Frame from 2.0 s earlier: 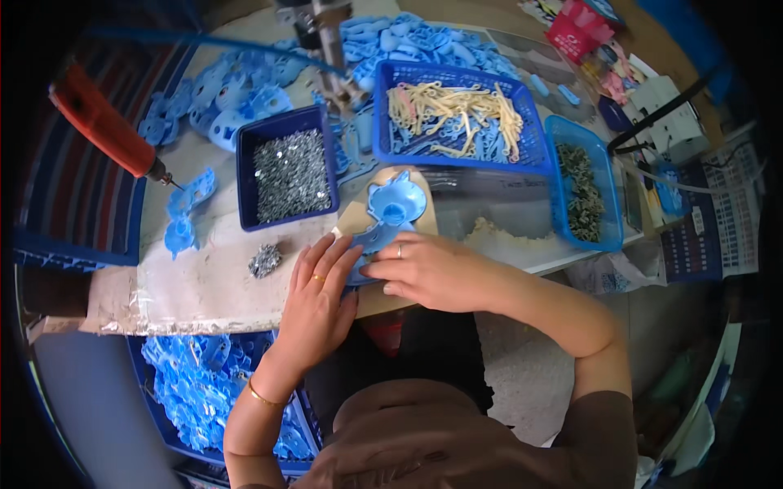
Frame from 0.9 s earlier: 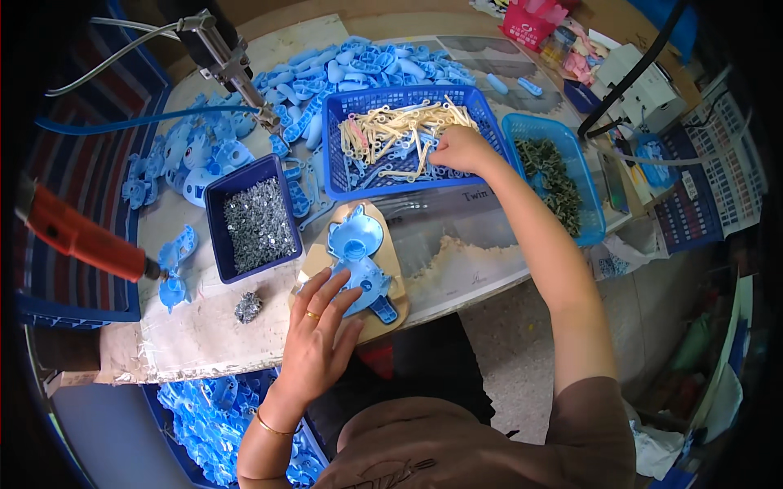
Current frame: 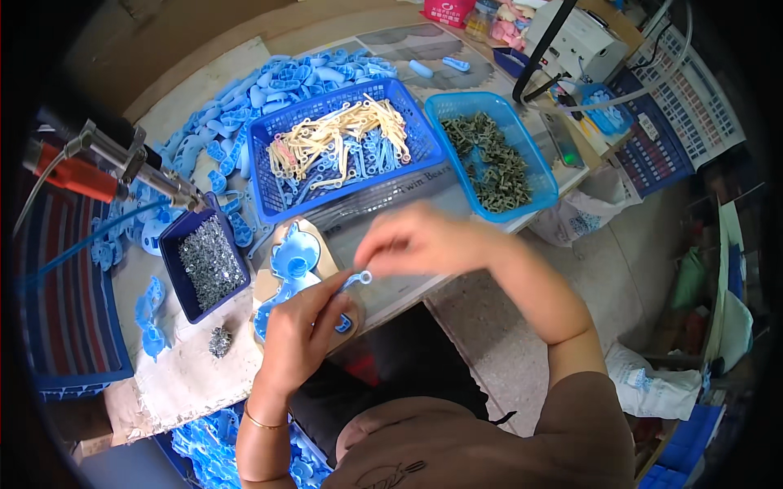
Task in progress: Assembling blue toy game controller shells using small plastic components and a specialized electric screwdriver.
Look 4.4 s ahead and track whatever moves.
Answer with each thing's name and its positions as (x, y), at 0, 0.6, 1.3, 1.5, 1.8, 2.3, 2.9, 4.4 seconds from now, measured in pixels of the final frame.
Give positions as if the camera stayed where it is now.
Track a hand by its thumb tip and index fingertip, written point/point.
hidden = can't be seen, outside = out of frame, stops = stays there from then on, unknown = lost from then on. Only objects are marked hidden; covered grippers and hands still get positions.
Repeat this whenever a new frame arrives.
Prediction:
orange electric screwdriver: (80, 178) (80, 178) (80, 178) (80, 178) (80, 178) (80, 178) (80, 178) (126, 209)
thin blue plastic link with ring: (356, 280) (326, 289) (320, 301) (314, 303) (322, 313) (298, 306) stops
small metal spring: hidden (488, 161) (305, 298) (302, 299) (311, 311) (312, 297) (316, 298) (322, 296)
left hand: (341, 306)/(342, 275) (323, 305)/(326, 296) (315, 310)/(303, 309) (315, 312)/(298, 310) (314, 319)/(308, 314) (293, 326)/(267, 301) (294, 320)/(283, 316) (228, 263)/(219, 264)
right hand: (382, 253)/(374, 245) (494, 165)/(493, 159) (310, 289)/(314, 295) (309, 294)/(315, 297) (317, 304)/(317, 306) (320, 294)/(315, 278) (327, 297)/(323, 289) (135, 249)/(131, 212)

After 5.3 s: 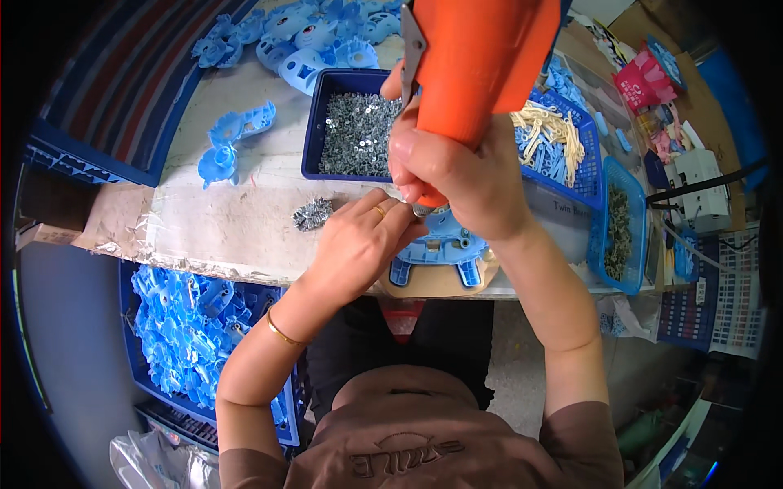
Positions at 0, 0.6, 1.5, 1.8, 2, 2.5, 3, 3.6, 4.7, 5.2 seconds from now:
orange electric screwdriver: (471, 73) (458, 109) (270, 39) stops
black screwdriver with blue hose: hidden hidden (490, 31) (584, 107) (569, 106) (509, 69) outside stops
blue animal-shaped toy shell: (445, 238) (445, 238) (445, 238) (445, 238) (445, 238) (445, 238) (216, 315) hidden hidden hidden
blue toy leg piece: hidden hidden hidden hidden hidden hidden hidden (553, 75) (406, 248) (404, 262)
blue toy leg piece: hidden hidden hidden hidden hidden hidden hidden hidden (574, 82) (466, 262)
left hand: (422, 235)/(409, 212) (422, 252)/(408, 206) (434, 275)/(445, 247) (447, 271)/(453, 249) (446, 269)/(450, 250) (444, 267)/(449, 253) (204, 359)/(190, 321) (379, 325)/(386, 284) (389, 293)/(407, 278) (354, 240)/(360, 224)
right hand: (399, 137)/(389, 92) (394, 179)/(393, 135) unknown

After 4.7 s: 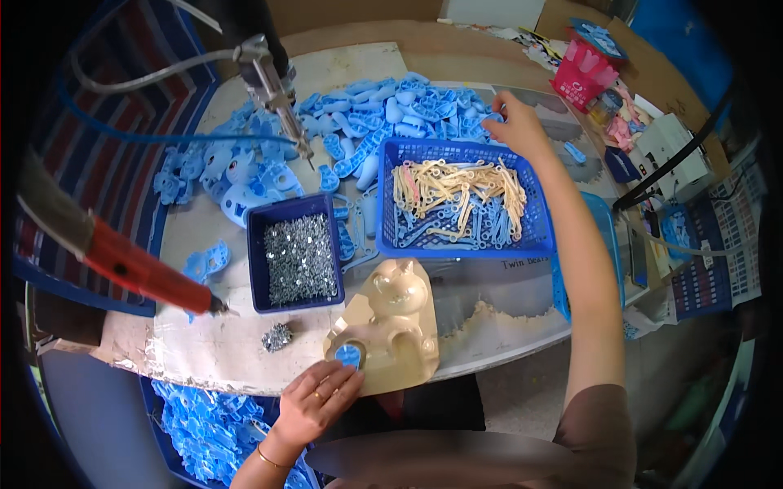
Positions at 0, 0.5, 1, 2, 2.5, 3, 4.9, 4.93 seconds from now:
blue animal-shaped toy shell: (241, 203) (241, 203) (268, 237) (361, 335) (383, 323) (385, 317) stops
blue toy leg piece: (349, 357) (348, 374) stops
blue toy leg piece: (494, 120) (412, 353) (415, 361) stops
left hand: (352, 390)/(359, 378) (313, 351)/(312, 339) (244, 223)/(261, 186) (368, 391)/(320, 318) (363, 373)/(342, 319) (355, 379)/(344, 333) (390, 345)/(390, 331) (393, 347)/(392, 331)
right hand: (482, 125)/(490, 115) (408, 341)/(400, 324) (409, 313)/(406, 302) (396, 371)/(365, 362) (406, 360)/(386, 348) (445, 249)/(440, 241) (574, 218)/(573, 209) (574, 218)/(573, 209)

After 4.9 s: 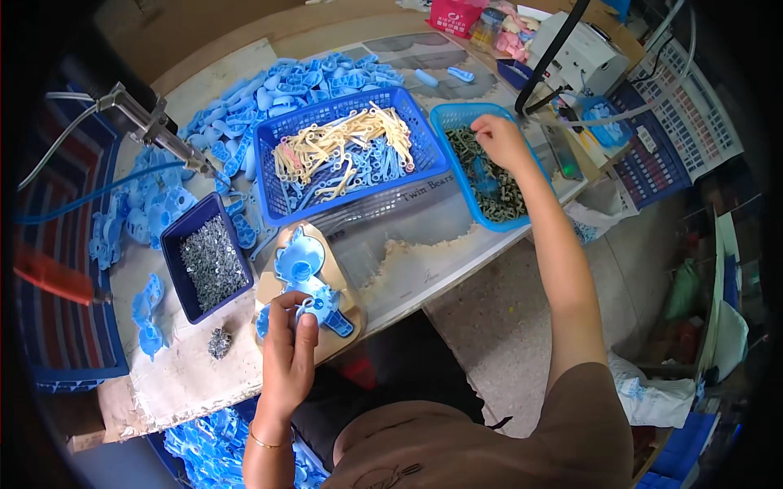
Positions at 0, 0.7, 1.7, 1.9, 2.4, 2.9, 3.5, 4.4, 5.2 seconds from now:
orange electric screwdriver: (55, 279) (55, 279) (55, 279) (55, 279) (55, 279) (55, 279) (55, 279) (125, 189) (157, 219)
thin blue plastic link with ring: (303, 307) (309, 314) (339, 311) (339, 311) (321, 311) (310, 306) (310, 310) (312, 306) hidden
small metal spring: hidden (450, 142) (301, 308) (301, 310) (293, 322) (304, 301) (310, 305) (317, 305) (317, 305)
left hand: (306, 315)/(304, 301) (320, 326)/(314, 312) (320, 325)/(313, 327) (322, 325)/(309, 325) (315, 332)/(304, 322) (290, 328)/(269, 310) (290, 325)/(283, 323) (239, 273)/(230, 271) (265, 305)/(252, 305)
right hand: (470, 134)/(467, 126) (454, 145)/(453, 139) (323, 305)/(317, 303) (321, 307)/(317, 305) (316, 316)/(308, 303) (319, 295)/(314, 282) (325, 300)/(317, 288) (139, 235)/(137, 187) (165, 291)/(153, 260)

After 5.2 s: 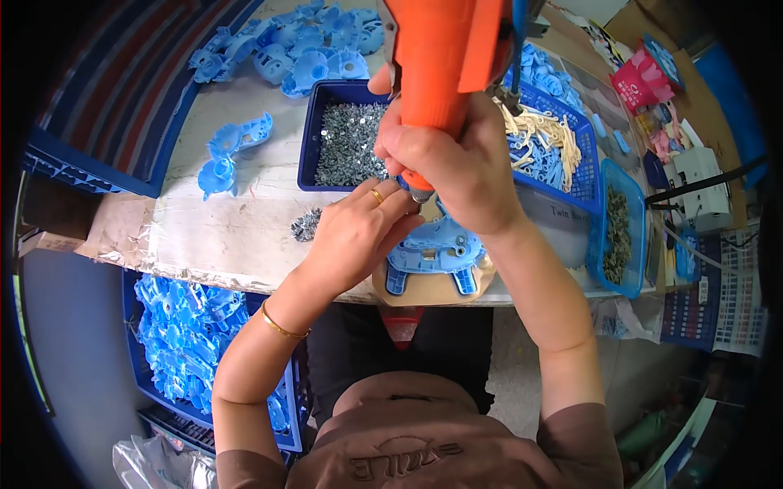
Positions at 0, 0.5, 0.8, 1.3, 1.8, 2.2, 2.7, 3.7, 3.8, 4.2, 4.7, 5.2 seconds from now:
orange electric screwdriver: (440, 61) (447, 74) (448, 81) (448, 90) (434, 112) (426, 113) (188, 32) stops
black screwdriver with blue hose: (529, 27) hidden hidden hidden hidden hidden hidden (543, 106) (504, 60) outside stops
blue animal-shaped toy shell: (440, 244) (440, 244) (440, 244) (440, 244) (440, 244) (440, 244) (440, 244) (440, 244) (440, 244) (288, 324) hidden hidden
blue toy leg piece: hidden hidden hidden hidden hidden hidden hidden hidden hidden hidden (509, 78) (536, 196)
small silver screw: (418, 205) (418, 215) (415, 223) (413, 235) hidden hidden hidden hidden hidden hidden hidden hidden
left hand: (415, 220)/(406, 212) (413, 227)/(407, 216) (413, 236)/(407, 226) (412, 250)/(403, 223) (416, 270)/(395, 209) (416, 266)/(397, 211) (420, 288)/(427, 251) (443, 275)/(444, 260) (439, 277)/(443, 263) (252, 370)/(247, 343) (288, 337)/(282, 306) (478, 270)/(512, 241)
right hand: (394, 133)/(379, 90) (400, 140)/(381, 95) (402, 165)/(373, 115) (385, 191)/(369, 137) (377, 190)/(375, 160) (378, 187)/(380, 155) unknown

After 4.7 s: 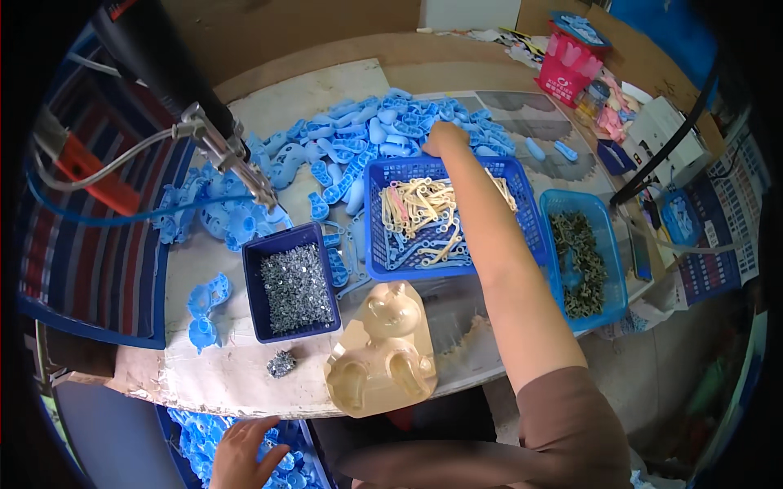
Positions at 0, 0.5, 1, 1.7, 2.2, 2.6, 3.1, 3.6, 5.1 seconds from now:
blue animal-shaped toy shell: (207, 308) (207, 308) (207, 308) (207, 308) (199, 307) (277, 429) (377, 349) (386, 334) (382, 330)
blue toy leg piece: (427, 142) (455, 288) (394, 352) (399, 387) (399, 387) (399, 387) hidden hidden hidden
blue toy leg piece: hidden hidden (389, 119) (362, 370) (350, 388) (323, 396) (323, 396) hidden hidden
left hand: (285, 450)/(274, 429) (420, 372)/(438, 343) (392, 390)/(394, 366) (393, 420)/(390, 403) (210, 342)/(200, 332) (262, 435)/(266, 419) (365, 395)/(338, 353) (372, 390)/(360, 349) (381, 345)/(400, 336)
right hand: (429, 144)/(436, 136) (457, 270)/(452, 272) (401, 126)/(393, 119) (367, 367)/(367, 343) (355, 382)/(354, 360) (325, 446)/(284, 423) (405, 382)/(373, 374) (403, 381)/(383, 372) (420, 385)/(409, 378)

